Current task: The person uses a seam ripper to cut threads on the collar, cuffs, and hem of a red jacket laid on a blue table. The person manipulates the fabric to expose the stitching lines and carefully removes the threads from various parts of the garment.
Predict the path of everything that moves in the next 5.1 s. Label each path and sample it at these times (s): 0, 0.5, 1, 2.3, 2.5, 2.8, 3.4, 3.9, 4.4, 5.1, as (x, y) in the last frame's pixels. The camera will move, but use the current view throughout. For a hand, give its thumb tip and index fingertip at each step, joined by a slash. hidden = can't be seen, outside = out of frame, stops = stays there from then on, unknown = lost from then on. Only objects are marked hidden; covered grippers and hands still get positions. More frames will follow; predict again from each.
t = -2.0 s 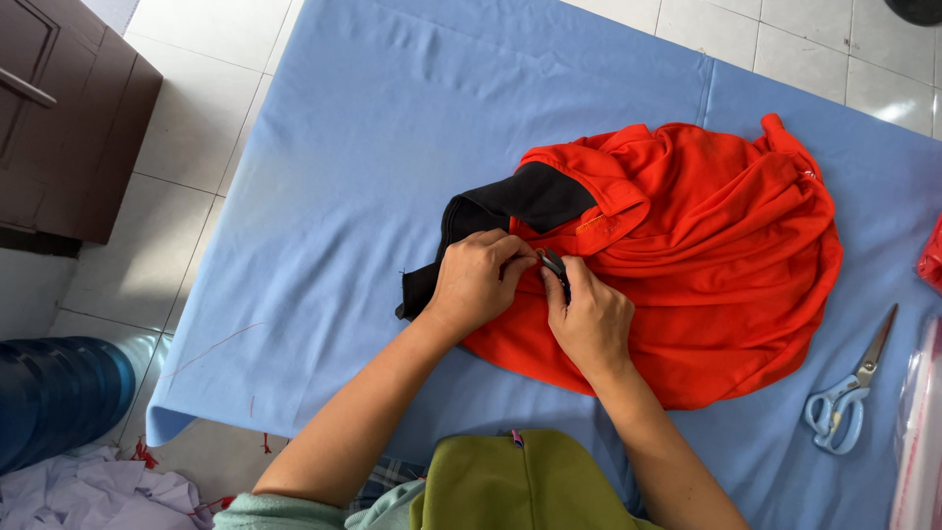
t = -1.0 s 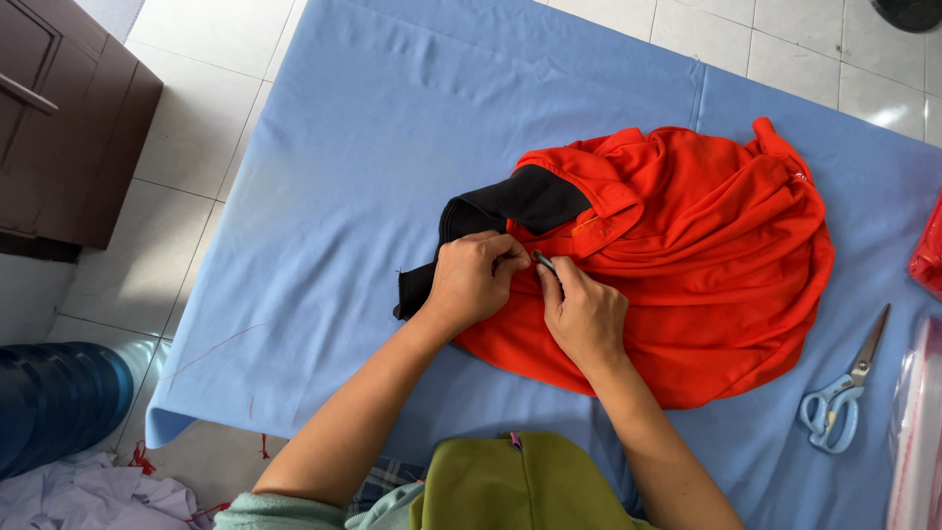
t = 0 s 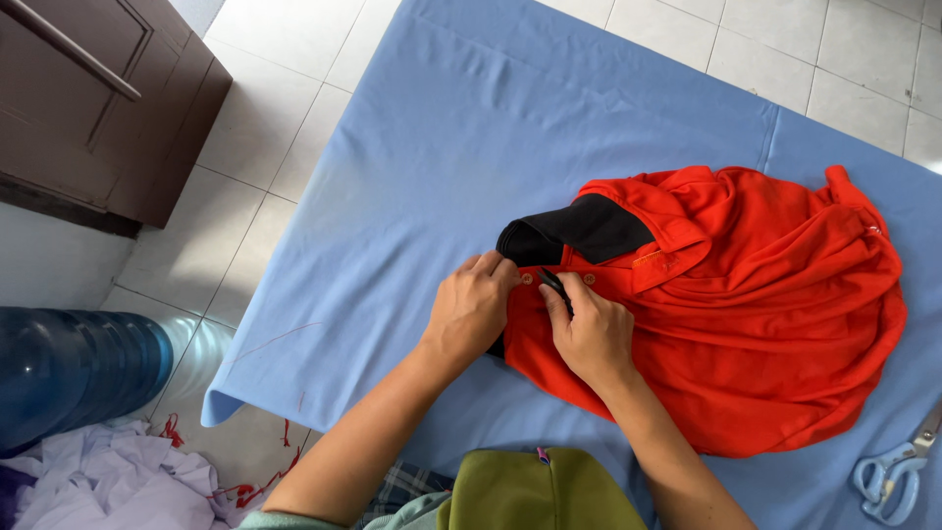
small black thread snips: (555, 284) (552, 291) (549, 298) (577, 277) (579, 277) (562, 294) (534, 304) (567, 287) (552, 292) (531, 291)
left hand: (517, 283)/(510, 288) (517, 282)/(512, 286) (522, 284)/(513, 294) (527, 307)/(514, 289) (514, 297)/(511, 304) (508, 288)/(501, 297) (507, 290)/(501, 300) (496, 281)/(496, 288) (512, 290)/(506, 292) (514, 288)/(502, 292)
right hand: (545, 296)/(557, 299) (540, 304)/(555, 302) (542, 309)/(555, 306) (570, 286)/(565, 300) (569, 289)/(566, 301) (550, 305)/(559, 308) (527, 317)/(543, 318) (552, 301)/(558, 307) (539, 305)/(552, 309) (527, 307)/(541, 309)

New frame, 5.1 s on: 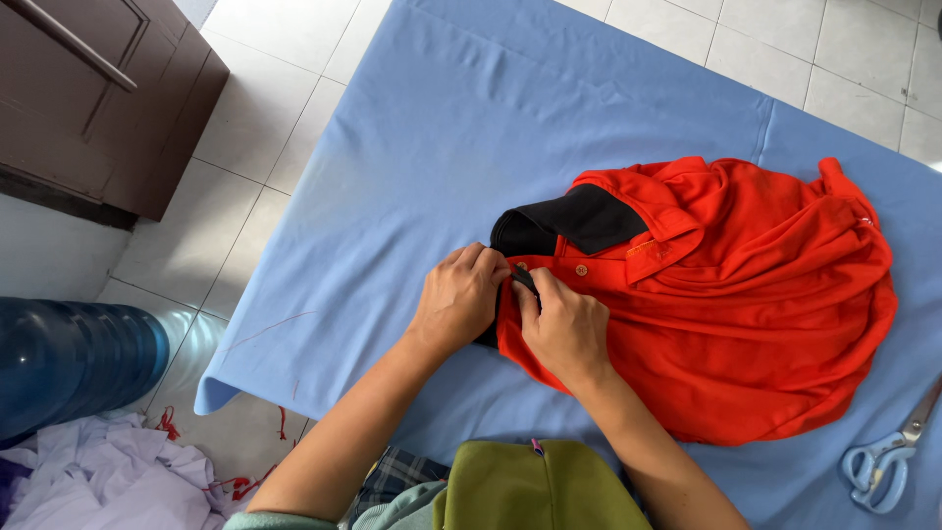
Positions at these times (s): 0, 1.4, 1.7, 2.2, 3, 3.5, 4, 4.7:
red garment with black collar: (704, 299) (710, 302) (710, 302) (711, 290) (711, 269) (698, 282) stops
small black thread snips: (525, 280) (623, 293) (634, 290) (732, 280) (775, 222) (717, 379) (726, 330) (681, 336)
left hand: (508, 276)/(497, 281) (476, 269)/(477, 278) (441, 234)/(450, 261) (177, 174)/(33, 125) (532, 177)/(546, 190) (505, 301)/(503, 309) (525, 313)/(526, 308) (649, 340)/(661, 306)
right hand: (521, 295)/(535, 297) (623, 263)/(604, 279) (639, 266)/(621, 282) (676, 277)/(693, 294) (737, 225)/(758, 218) (677, 353)/(684, 345) (694, 316)/(683, 325) (648, 325)/(645, 330)

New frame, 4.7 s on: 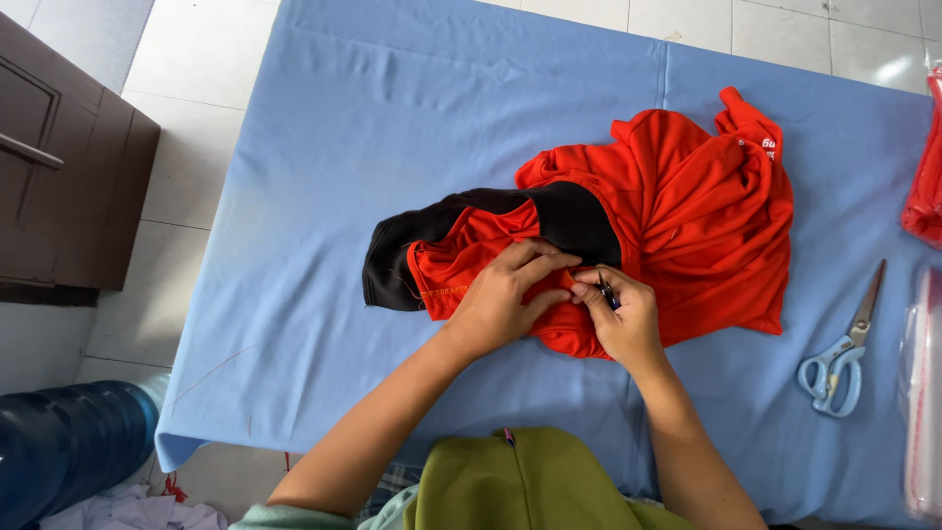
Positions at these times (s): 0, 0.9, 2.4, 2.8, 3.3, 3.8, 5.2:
small black thread snips: (606, 291) (612, 308) (602, 305) (585, 296) (567, 279) (564, 274) (638, 279)
left hand: (572, 303)/(575, 268) (574, 296)/(572, 287) (548, 277)/(549, 280) (556, 270)/(556, 269) (550, 270)/(550, 273) (550, 271)/(547, 275) (145, 398)/(117, 403)
right hand: (574, 288)/(573, 294) (576, 296)/(579, 294) (595, 315)/(597, 331) (569, 306)/(578, 328) (560, 299)/(588, 307) (559, 293)/(581, 306) (618, 290)/(625, 308)

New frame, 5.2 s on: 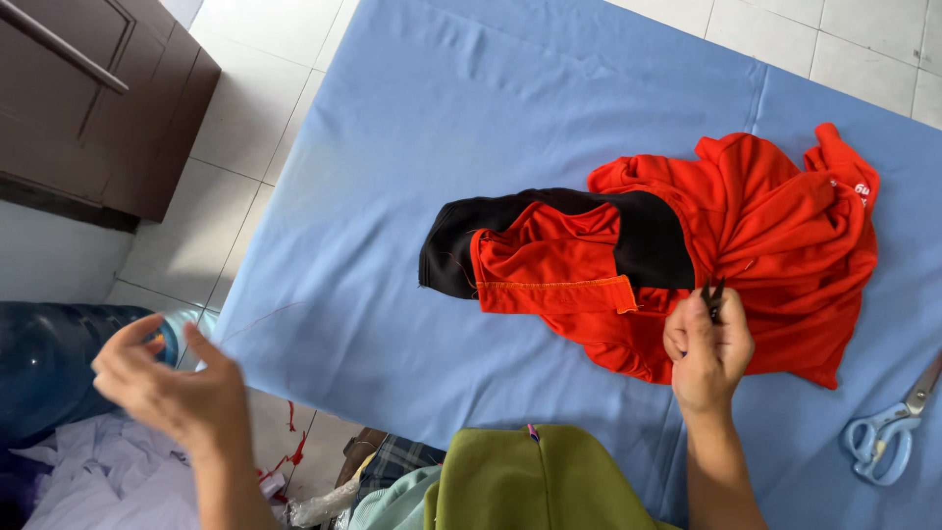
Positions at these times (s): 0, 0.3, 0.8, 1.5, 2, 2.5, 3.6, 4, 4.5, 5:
red garment with black collar: (677, 258) (677, 258) (674, 252) (672, 252) (673, 253) (670, 253) (668, 257) stops
small black thread snips: (712, 300) (616, 298) (614, 304) (580, 316) (573, 311) (566, 307) (597, 310) (531, 302) (523, 305) (505, 308)
left hand: (199, 331)/(174, 332) (543, 316)/(543, 298) (561, 303)/(555, 304) (553, 299)/(543, 303) (557, 305)/(543, 308) (556, 303)/(542, 308) (482, 279)/(488, 285) (481, 299)/(487, 302) (482, 303)/(474, 306) (486, 304)/(477, 308)
right hand: (689, 309)/(691, 328) (592, 304)/(602, 284) (599, 314)/(608, 286) (575, 327)/(579, 301) (577, 321)/(582, 304) (576, 322)/(577, 308) (585, 321)/(592, 304) (521, 311)/(524, 293) (516, 320)/(519, 297) (508, 323)/(509, 305)

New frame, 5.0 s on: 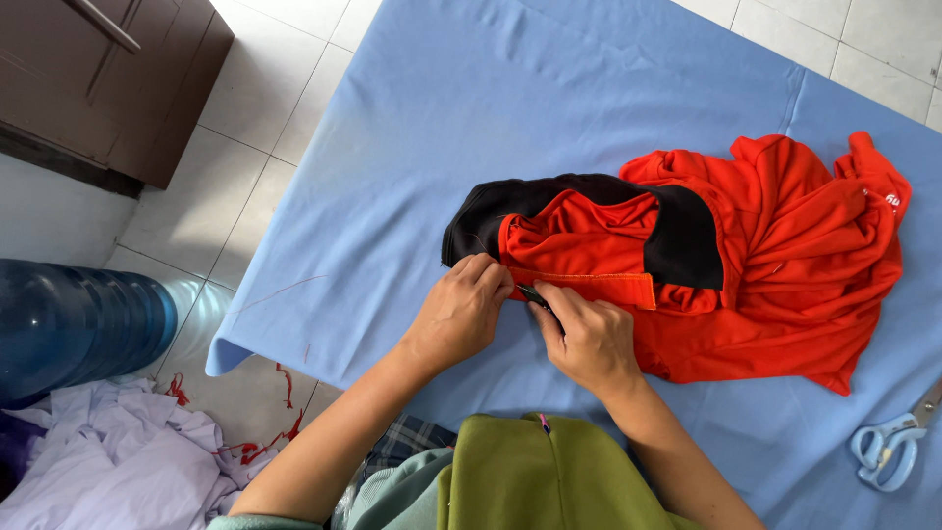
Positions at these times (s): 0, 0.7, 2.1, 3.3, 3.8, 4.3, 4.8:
small black thread snips: (534, 297) (592, 290) (552, 291) (524, 296) (520, 287) (525, 301) (553, 288)
left hand: (514, 293)/(504, 296) (514, 290)/(511, 297) (498, 288)/(490, 296) (504, 294)/(497, 300) (508, 302)/(501, 308) (500, 293)/(491, 303) (494, 297)/(489, 305)
right hand: (536, 312)/(539, 295) (574, 295)/(570, 280) (545, 307)/(548, 288) (524, 311)/(523, 289) (527, 304)/(524, 285) (525, 318)/(525, 296) (546, 299)/(545, 279)

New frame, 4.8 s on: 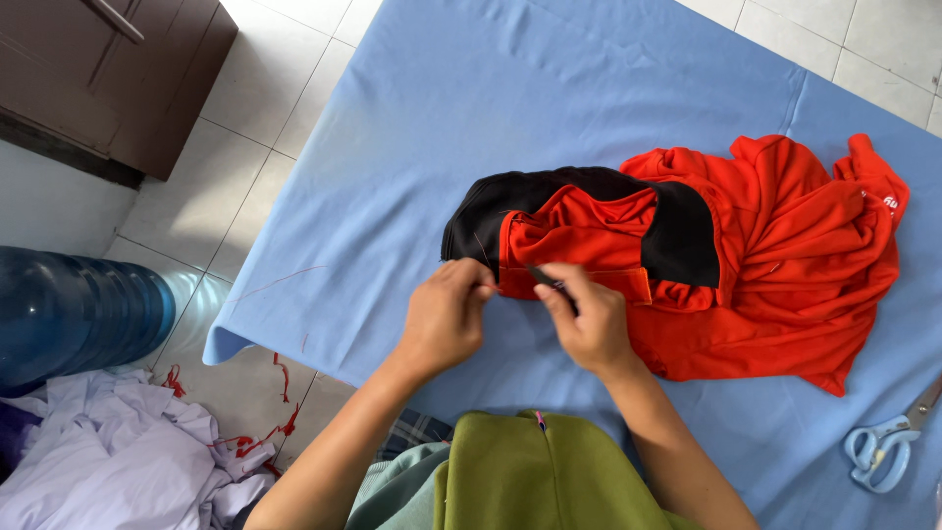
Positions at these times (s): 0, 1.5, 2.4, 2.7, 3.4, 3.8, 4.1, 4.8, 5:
small black thread snips: (551, 283) (601, 322) (579, 282) (522, 282) (511, 272) (511, 281) (513, 277) (740, 339) (805, 354)
left hand: (492, 291)/(487, 299) (495, 269)/(490, 262) (498, 265)/(497, 276) (490, 266)/(491, 277) (491, 269)/(490, 281) (488, 267)/(488, 281) (494, 270)/(492, 283) (233, 215)/(281, 231) (231, 210)/(202, 201)
right hand: (544, 294)/(542, 274) (582, 318)/(589, 315) (560, 292)/(548, 285) (505, 294)/(519, 289) (510, 287)/(520, 287) (506, 292)/(521, 290) (508, 289)/(523, 290) (736, 334)/(718, 334) (781, 344)/(778, 341)

